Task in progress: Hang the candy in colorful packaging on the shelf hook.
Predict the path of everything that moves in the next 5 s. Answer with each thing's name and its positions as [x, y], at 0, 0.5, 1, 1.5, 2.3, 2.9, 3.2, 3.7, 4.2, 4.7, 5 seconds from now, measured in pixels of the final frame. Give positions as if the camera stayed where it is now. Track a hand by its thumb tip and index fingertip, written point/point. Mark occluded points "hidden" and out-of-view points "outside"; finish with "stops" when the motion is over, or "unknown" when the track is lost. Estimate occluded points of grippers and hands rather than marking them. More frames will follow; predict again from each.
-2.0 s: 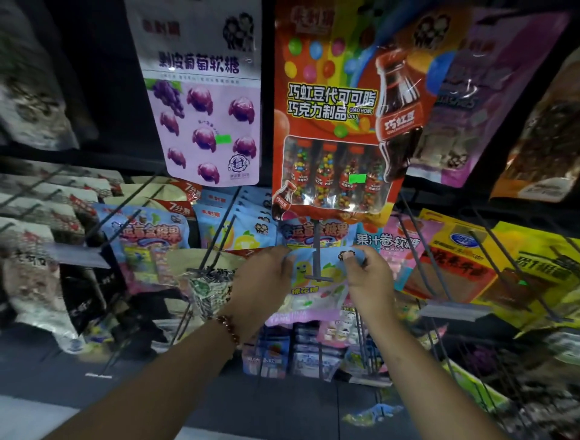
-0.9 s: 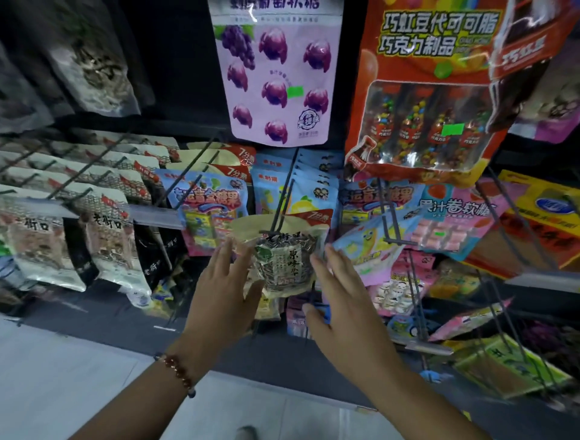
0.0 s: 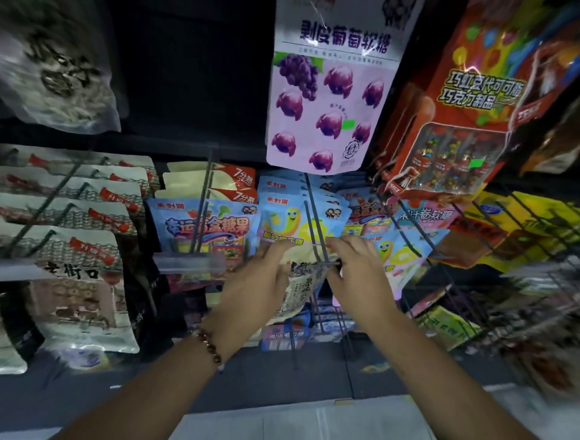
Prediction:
cream sunflower seed bag with red corner: [297, 279] [296, 297] [296, 351] [237, 425] outside outside outside [9, 321] [6, 317] [34, 310] [34, 310]
left hand: [287, 261]/[292, 236] [281, 268]/[289, 255] [268, 314]/[277, 301] [199, 362]/[212, 351] outside/[10, 305] outside/[2, 260] outside outside/[6, 245] outside outside/[5, 303] outside/[20, 312]
right hand: [330, 268]/[327, 241] [334, 267]/[333, 262] [327, 319]/[320, 314] [280, 347]/[273, 351] [68, 307]/[55, 310] [58, 262]/[58, 260] [70, 256]/[54, 248] [67, 245]/[68, 239] [74, 253]/[78, 238] [119, 308]/[139, 267] [136, 327]/[155, 280]

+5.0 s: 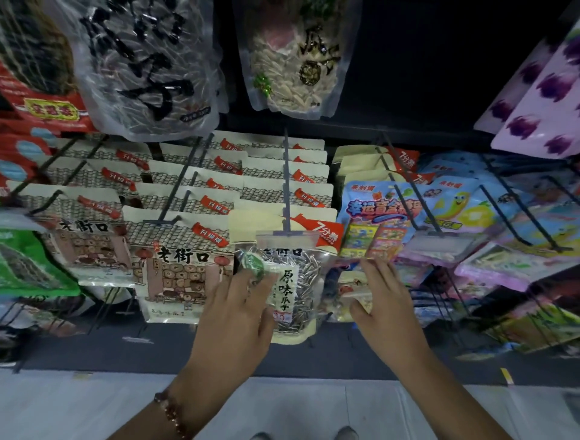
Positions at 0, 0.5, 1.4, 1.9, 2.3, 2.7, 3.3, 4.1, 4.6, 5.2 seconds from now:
colorful blue and pink candy bag: [378, 220] [378, 220] [380, 233] [395, 266] [419, 295] [466, 342] outside outside outside outside
left hand: [265, 310]/[268, 276] [375, 307]/[375, 277] [378, 204]/[378, 181] [371, 242]/[379, 239] [394, 269]/[397, 268] [495, 307]/[485, 295] outside outside outside outside
right hand: [350, 296]/[359, 256] [419, 290]/[430, 250] [429, 203]/[424, 186] [457, 245]/[446, 240] [472, 279]/[472, 276] [569, 337]/[572, 338] outside outside outside outside

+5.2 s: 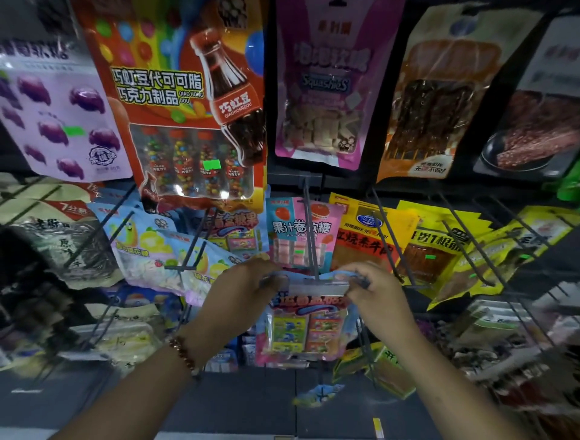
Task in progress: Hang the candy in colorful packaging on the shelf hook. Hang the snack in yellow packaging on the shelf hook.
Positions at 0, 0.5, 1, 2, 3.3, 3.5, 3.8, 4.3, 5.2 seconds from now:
colorful blue and pink candy bag: [306, 318] [305, 316] [309, 271] [298, 290] stops
left hand: [281, 274]/[283, 275] [282, 268]/[284, 260] [281, 256]/[280, 240] [108, 364]/[100, 310] outside outside/[4, 310] outside outside [66, 348]/[79, 317]
right hand: [341, 278]/[330, 276] [334, 264]/[329, 267] [337, 250]/[330, 239] [190, 376]/[211, 319] [30, 357]/[41, 312] [28, 359]/[50, 315] outside/[31, 340] outside/[11, 383] [119, 341]/[129, 311]

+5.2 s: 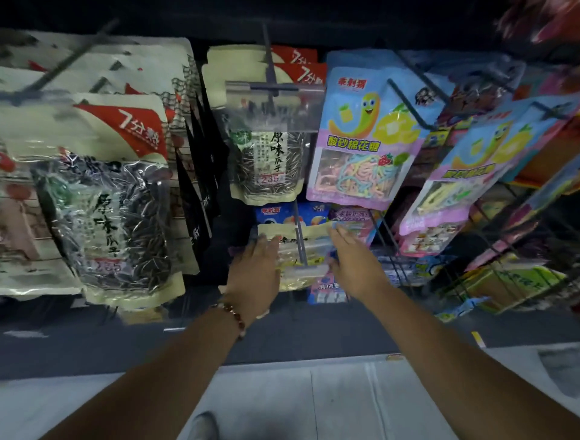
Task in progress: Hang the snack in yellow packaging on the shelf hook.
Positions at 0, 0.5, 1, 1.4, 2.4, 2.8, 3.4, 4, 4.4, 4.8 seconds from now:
clear pouch of yellow dried pineapple: [299, 265] [297, 294] [314, 347] [248, 395] [98, 398] [46, 432] [51, 369] [43, 336] [45, 343] [55, 319]
left hand: [275, 266]/[276, 233] [264, 267]/[272, 271] [281, 310]/[277, 326] [198, 372]/[201, 390] [72, 388]/[58, 405] [10, 414]/[12, 420] [24, 354]/[24, 360] [12, 327]/[24, 326] [26, 316]/[30, 319] [29, 303]/[32, 301]
right hand: [332, 255]/[329, 224] [329, 272]/[333, 282] [354, 310]/[356, 321] [283, 355]/[284, 369] [113, 383]/[109, 391] [53, 408]/[54, 412] [58, 346]/[58, 352] [59, 318]/[53, 325] [61, 314]/[60, 322] [68, 300]/[68, 302]

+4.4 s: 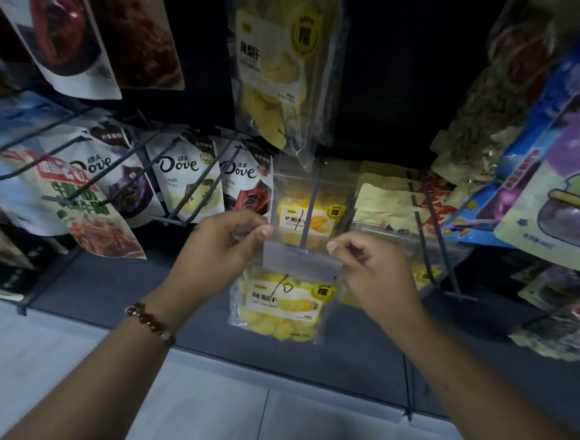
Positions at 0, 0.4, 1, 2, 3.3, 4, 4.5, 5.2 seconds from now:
clear pouch of yellow dried pineapple: [285, 295] [296, 251] [300, 265] stops
clear pouch of yellow dried mango: [419, 272] [419, 272] [419, 272] [419, 272] outside outside [173, 280] [189, 100]
left hand: [268, 227]/[273, 235] [277, 203]/[268, 204] [270, 311]/[256, 249] [384, 289]/[386, 235] [401, 386]/[387, 367] [294, 377]/[298, 389] unknown
right hand: [331, 243]/[328, 258] [336, 220]/[329, 224] [338, 300]/[362, 235] [442, 291]/[484, 241] [532, 405]/[527, 417] outside outside outside

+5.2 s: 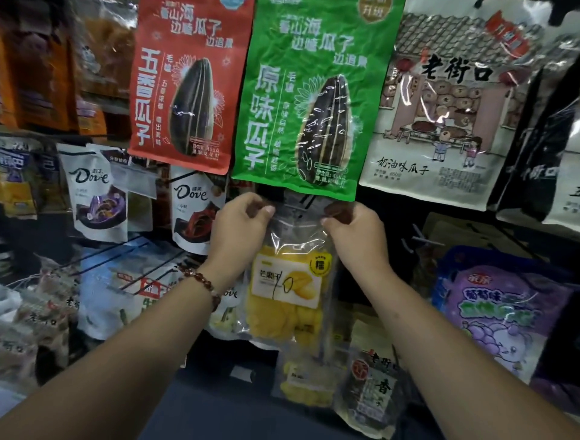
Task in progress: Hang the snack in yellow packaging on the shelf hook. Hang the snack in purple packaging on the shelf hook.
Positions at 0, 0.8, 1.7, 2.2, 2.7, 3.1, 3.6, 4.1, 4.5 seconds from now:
clear pouch of yellow dried mango: [288, 283] [286, 263] [304, 288] [304, 288] [304, 288] [304, 288] [304, 288] hidden hidden
purple grape candy pouch with cartoon bear: [500, 318] [500, 318] [500, 318] [500, 318] [499, 325] [515, 349] outside outside outside
left hand: [269, 203]/[270, 208] [265, 222]/[271, 224] [334, 333]/[328, 276] [455, 367]/[456, 310] [498, 369]/[484, 322] [519, 365]/[479, 308] outside outside outside
right hand: [324, 216]/[326, 214] [335, 228]/[329, 224] [358, 333]/[386, 275] [524, 374]/[551, 321] [538, 345]/[538, 335] [563, 371]/[571, 384] outside outside outside

